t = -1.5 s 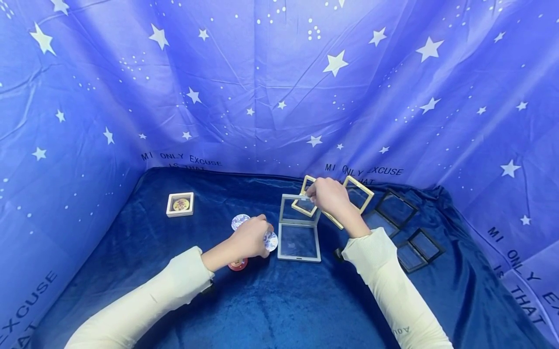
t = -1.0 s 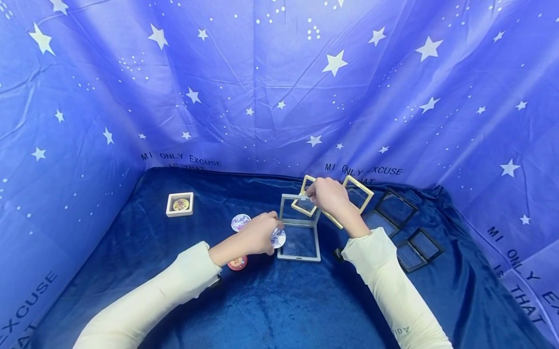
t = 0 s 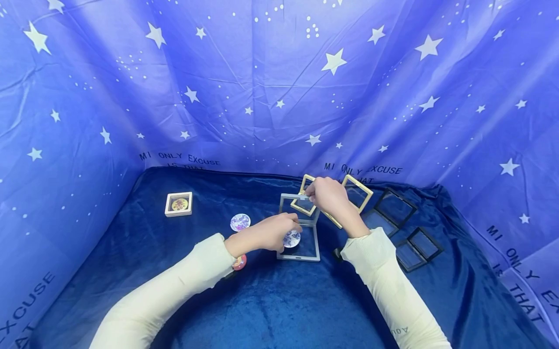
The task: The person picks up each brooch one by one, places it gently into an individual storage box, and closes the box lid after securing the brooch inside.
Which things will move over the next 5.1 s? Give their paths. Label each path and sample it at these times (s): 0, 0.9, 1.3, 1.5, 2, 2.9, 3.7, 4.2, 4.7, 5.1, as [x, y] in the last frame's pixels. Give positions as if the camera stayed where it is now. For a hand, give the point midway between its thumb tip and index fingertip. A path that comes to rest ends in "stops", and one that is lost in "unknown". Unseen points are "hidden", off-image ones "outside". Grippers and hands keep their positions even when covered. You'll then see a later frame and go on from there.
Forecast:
blue and white round brooch: [291, 238] [298, 240] stops
left hand: [299, 242] [306, 242] [308, 241] [308, 240] [309, 242] [310, 244] [310, 239] [311, 230] [306, 203] [292, 188]

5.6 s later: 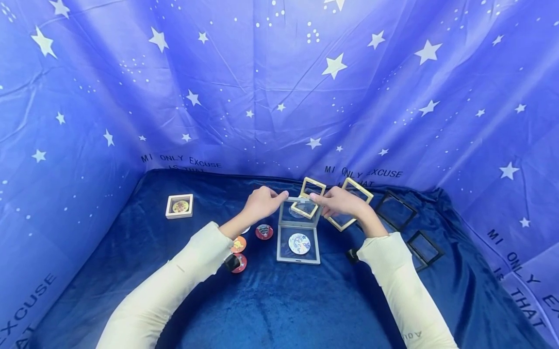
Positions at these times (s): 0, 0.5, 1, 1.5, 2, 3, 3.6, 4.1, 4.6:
left hand: [291, 202] [290, 206] [291, 207] [294, 213] [295, 222] [291, 242] stops
right hand: [322, 204] [321, 205] [321, 207] [322, 215] [321, 225] [319, 240] [321, 248] stops

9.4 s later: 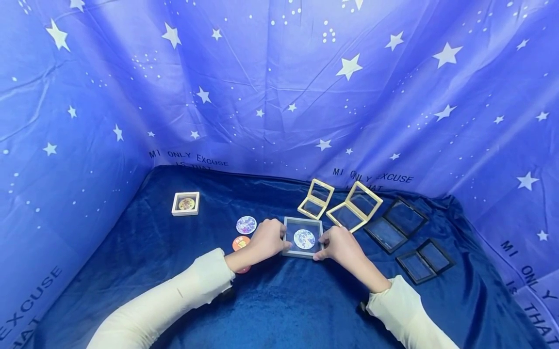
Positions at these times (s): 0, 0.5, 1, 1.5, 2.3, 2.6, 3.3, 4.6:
blue and white round brooch: [304, 239] [304, 239] [304, 240] [305, 239] [304, 236] [296, 230] [267, 206] [230, 188]
gray hinged display box: [303, 238] [303, 238] [303, 239] [304, 238] [303, 235] [295, 229] [266, 205] [229, 187]
left hand: [294, 245] [291, 244] [292, 243] [292, 242] [289, 240] [281, 235] [255, 211] [217, 190]
right hand: [323, 255] [323, 253] [324, 249] [328, 241] [351, 213] [360, 204] [377, 197] [384, 200]

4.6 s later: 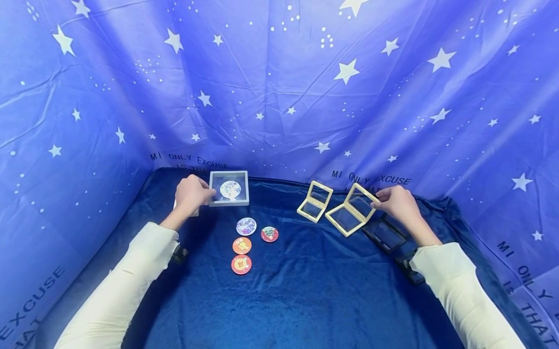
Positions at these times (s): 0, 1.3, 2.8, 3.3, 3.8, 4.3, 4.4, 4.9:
left hand: [218, 192] [211, 198] [210, 205] [211, 206] [209, 207] [209, 204] [209, 203] [220, 194]

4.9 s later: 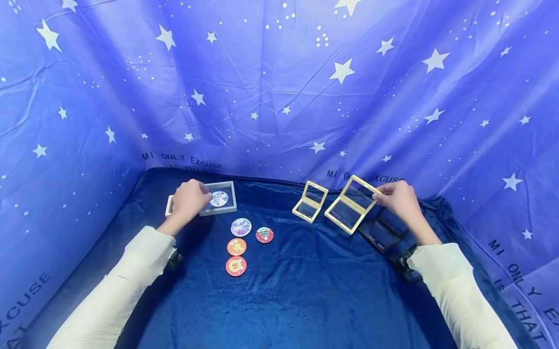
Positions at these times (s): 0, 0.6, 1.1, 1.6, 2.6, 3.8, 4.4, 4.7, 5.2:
large cream hinged display box: [352, 205] [347, 202] [335, 207] [322, 217] [309, 233] [300, 239] stops
left hand: [214, 195] [237, 197] [259, 208] [272, 222] [275, 236] [273, 236] stops
right hand: [382, 194] [377, 190] [364, 194] [348, 203] [333, 217] [323, 223] [320, 224] stops

